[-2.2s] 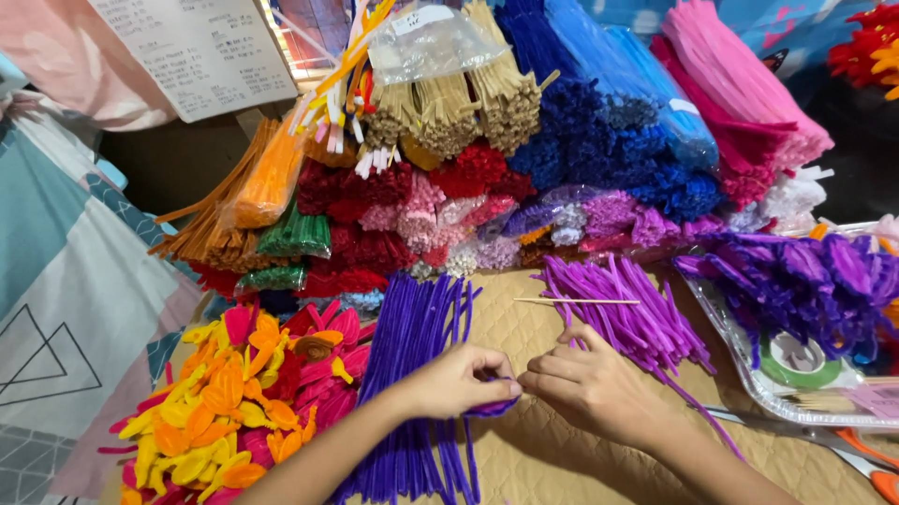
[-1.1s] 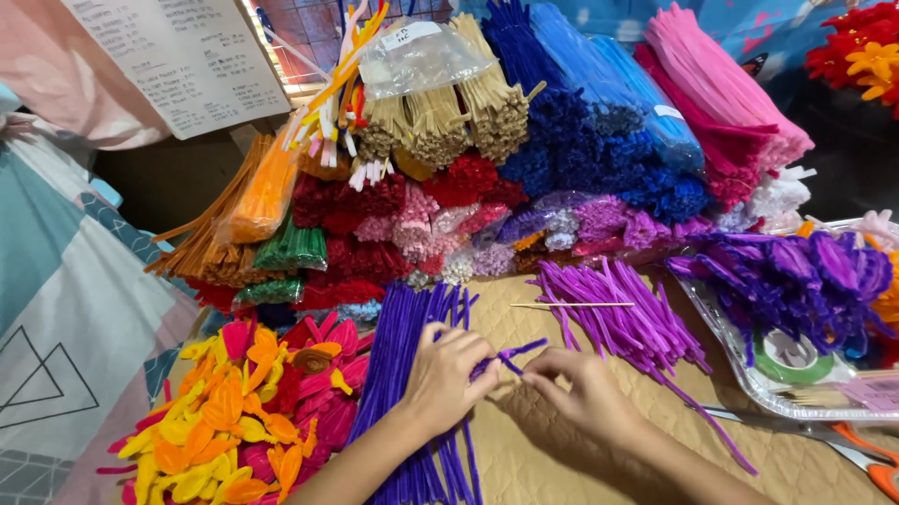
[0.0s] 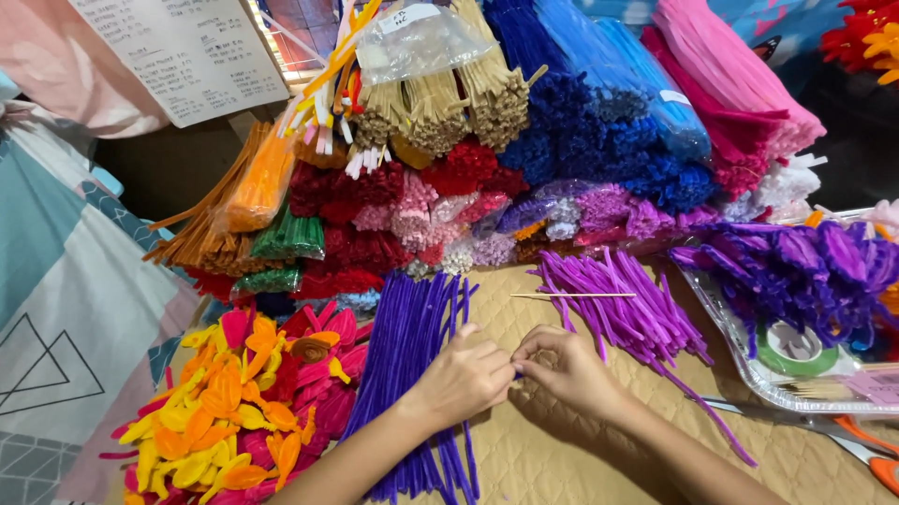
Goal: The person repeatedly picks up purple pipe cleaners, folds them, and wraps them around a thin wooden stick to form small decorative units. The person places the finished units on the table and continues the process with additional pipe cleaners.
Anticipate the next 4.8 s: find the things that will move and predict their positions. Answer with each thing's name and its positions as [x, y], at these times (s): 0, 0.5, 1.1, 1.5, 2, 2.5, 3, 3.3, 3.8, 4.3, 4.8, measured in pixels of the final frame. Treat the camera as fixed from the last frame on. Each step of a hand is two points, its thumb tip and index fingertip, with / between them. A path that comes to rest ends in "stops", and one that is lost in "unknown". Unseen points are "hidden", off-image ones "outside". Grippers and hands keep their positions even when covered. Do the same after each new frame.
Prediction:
thin wooden stick: [573, 295] [573, 295] [573, 295] [573, 295] [573, 295] [522, 353] [529, 291] stops
dark purple pipe cleaner petal: [515, 370] [550, 379] hidden hidden hidden hidden hidden hidden hidden hidden hidden
magenta pipe cleaner: hidden hidden hidden hidden hidden hidden hidden [586, 252] [515, 330] [473, 310] [491, 294]
left hand: [509, 380]/[507, 371] [526, 373]/[550, 361] [494, 329]/[492, 308] [477, 278]/[485, 269] [473, 283]/[483, 273] [467, 280]/[476, 271] [479, 285]/[486, 278] [493, 292]/[494, 280] [494, 289]/[496, 278] [429, 276]/[432, 271] [437, 272]/[438, 266]
right hand: [517, 369]/[515, 363] [546, 395]/[540, 395] [815, 208]/[833, 177] [565, 290]/[569, 283] [608, 289]/[627, 269] [537, 356]/[540, 359] [599, 280]/[619, 279] [585, 262]/[582, 257] [504, 321]/[498, 320] [495, 337]/[494, 334] [523, 315]/[517, 307]

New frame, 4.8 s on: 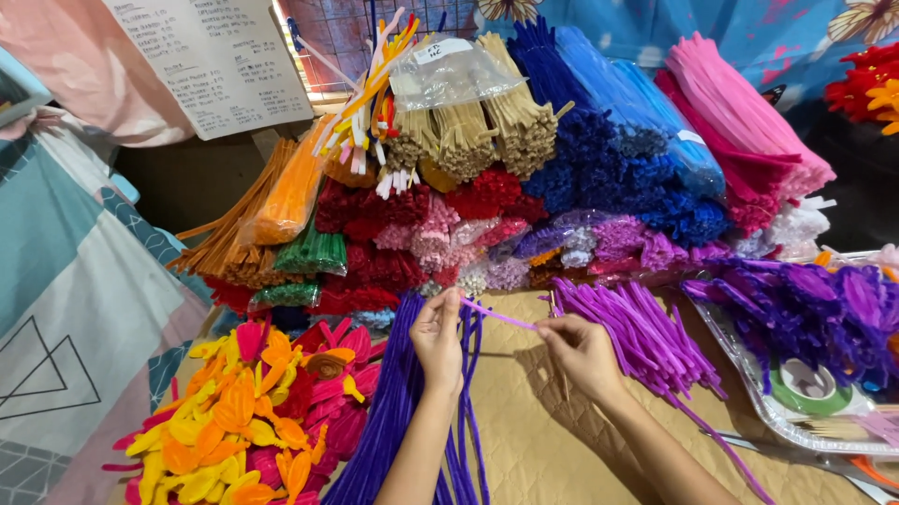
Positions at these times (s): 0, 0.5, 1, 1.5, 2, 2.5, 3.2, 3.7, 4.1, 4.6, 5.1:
magenta pipe cleaner: [508, 318] [541, 358] [516, 329] [512, 321] [513, 326] [511, 334] [517, 336] [501, 355] [492, 339] [468, 334] [431, 323]
magenta pipe cleaner: hidden hidden hidden hidden hidden hidden hidden hidden [550, 359] [518, 343] [526, 317]
left hand: [456, 294]/[456, 288] [538, 334]/[533, 327] [500, 317]/[499, 313] [488, 312]/[487, 310] [492, 313]/[490, 313] [492, 315]/[491, 312] [509, 317]/[514, 316] [500, 320]/[508, 319] [528, 319]/[524, 307] [504, 314]/[497, 309] [455, 297]/[458, 296]
right hand: [540, 341]/[534, 332] [543, 335]/[555, 292] [518, 349]/[522, 328] [530, 339]/[530, 333] [531, 342]/[530, 336] [530, 358]/[524, 359] [537, 361]/[532, 369] [647, 316]/[650, 314] [551, 350]/[539, 348] [527, 360]/[523, 360] [565, 324]/[557, 314]

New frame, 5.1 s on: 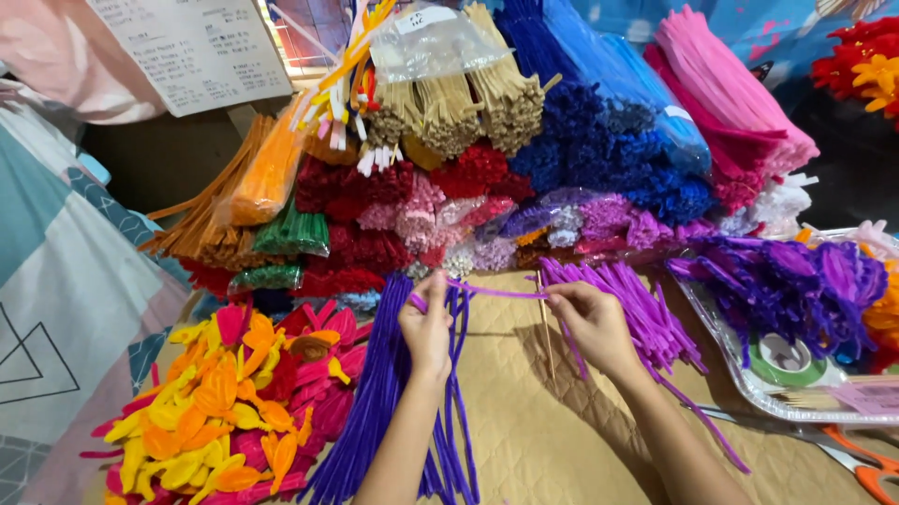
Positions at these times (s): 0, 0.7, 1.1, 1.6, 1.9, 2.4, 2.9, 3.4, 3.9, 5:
magenta pipe cleaner: [417, 302] [480, 320] [452, 316] [472, 299] [494, 328] [491, 321] [499, 326] [465, 307] [431, 302] [491, 325]
magenta pipe cleaner: [513, 295] [524, 329] [506, 303] [503, 312] [501, 330] [494, 324] [505, 321] [472, 305] [436, 301] [497, 321]
magenta pipe cleaner: hidden hidden hidden hidden hidden [627, 272] [602, 263] [509, 312] [498, 307] [543, 343]
left hand: [441, 276]/[444, 274] [517, 303]/[514, 301] [487, 290]/[485, 292] [488, 285]/[501, 302] [486, 293]/[500, 292] [491, 295]/[514, 311] [532, 309]/[537, 303] [499, 293]/[505, 288] [466, 281]/[464, 281] [541, 317]/[534, 313]
right hand: [551, 300]/[543, 291] [523, 312]/[523, 305] [514, 321]/[521, 305] [513, 331]/[514, 325] [631, 284]/[630, 279] [624, 292]/[630, 290] [580, 286]/[579, 280] [516, 329]/[512, 318] [518, 327]/[514, 321] [540, 314]/[557, 289]

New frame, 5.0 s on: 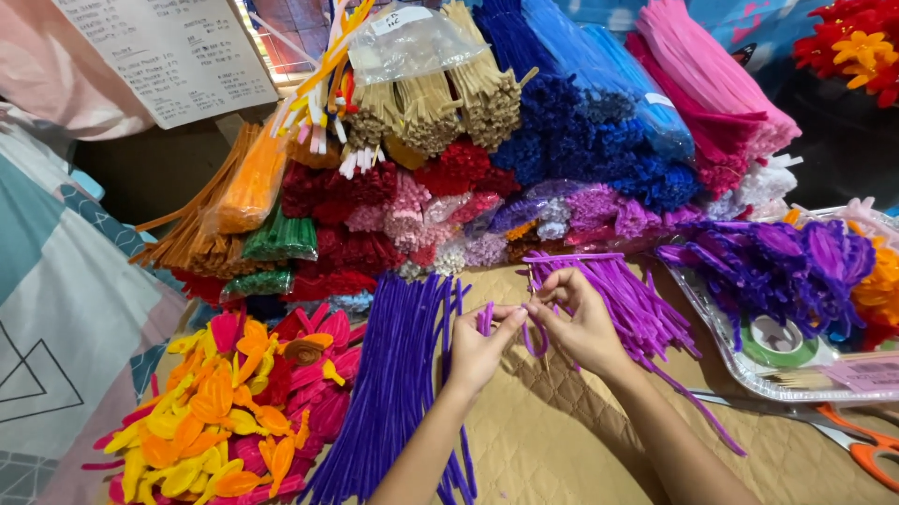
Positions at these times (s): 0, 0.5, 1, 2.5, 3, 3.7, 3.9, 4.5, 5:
magenta pipe cleaner: [482, 323] [452, 309] [442, 312] [473, 304] [470, 318] [472, 304] [466, 303] [468, 304] [479, 304]
magenta pipe cleaner: [487, 318] [456, 307] [447, 307] [477, 300] [477, 316] [484, 287] [476, 288] [482, 286] [484, 298]
magenta pipe cleaner: [534, 338] [502, 309] [496, 298] [514, 289] [491, 300] [507, 286] [503, 285] [502, 284] [520, 276]
left hand: [530, 313]/[524, 309] [477, 295]/[476, 295] [471, 293]/[469, 293] [496, 301]/[508, 300] [464, 284]/[465, 250] [506, 308]/[491, 302] [500, 302]/[489, 301] [507, 303]/[498, 299] [513, 303]/[503, 301]
right hand: [530, 310]/[545, 284] [504, 332]/[512, 310] [520, 313]/[518, 302] [522, 308]/[520, 309] [500, 330]/[500, 335] [516, 314]/[514, 313] [512, 313]/[510, 312] [506, 318]/[505, 310] [520, 304]/[520, 303]

